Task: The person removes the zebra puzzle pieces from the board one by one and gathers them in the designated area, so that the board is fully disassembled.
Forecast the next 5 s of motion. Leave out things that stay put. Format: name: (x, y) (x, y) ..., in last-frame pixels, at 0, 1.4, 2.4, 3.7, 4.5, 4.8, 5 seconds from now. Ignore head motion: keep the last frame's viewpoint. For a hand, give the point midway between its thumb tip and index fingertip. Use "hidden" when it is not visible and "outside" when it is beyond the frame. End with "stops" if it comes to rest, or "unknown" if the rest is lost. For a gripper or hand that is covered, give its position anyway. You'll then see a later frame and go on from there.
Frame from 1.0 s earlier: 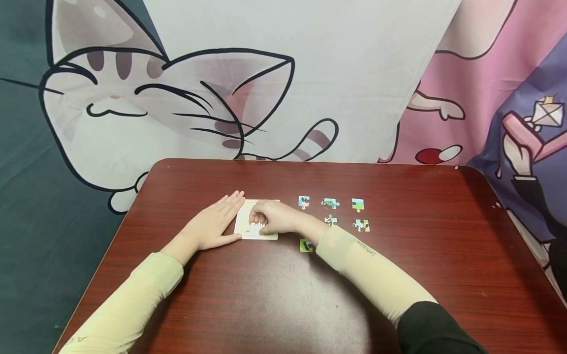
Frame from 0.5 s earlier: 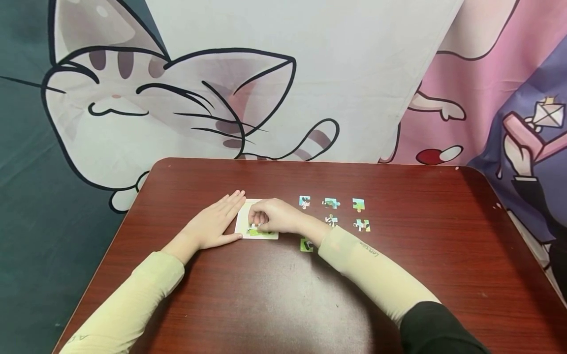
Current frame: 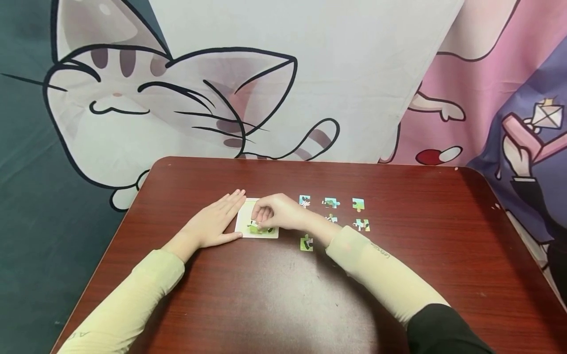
green edge puzzle piece with zebra legs: (256, 227) (329, 244) (334, 247) stops
right hand: (254, 225) (330, 242) (335, 244) (290, 224) (268, 227) stops

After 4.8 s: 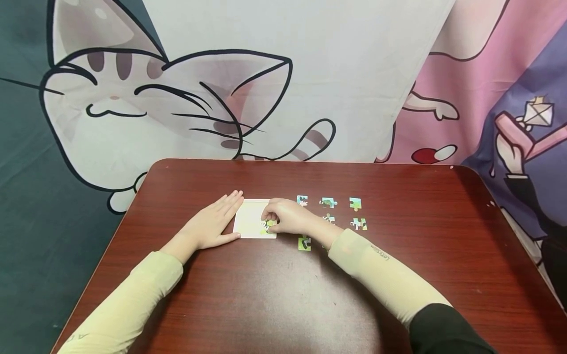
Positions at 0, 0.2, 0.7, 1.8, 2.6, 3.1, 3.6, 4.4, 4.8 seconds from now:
green corner puzzle piece with black and white markings: (268, 226) (269, 226) (270, 226) (265, 228) (279, 222) (303, 222) (338, 227) (364, 248) (364, 248)
right hand: (265, 227) (265, 227) (265, 230) (263, 224) (278, 218) (305, 219) (340, 224) (363, 245) (362, 243)

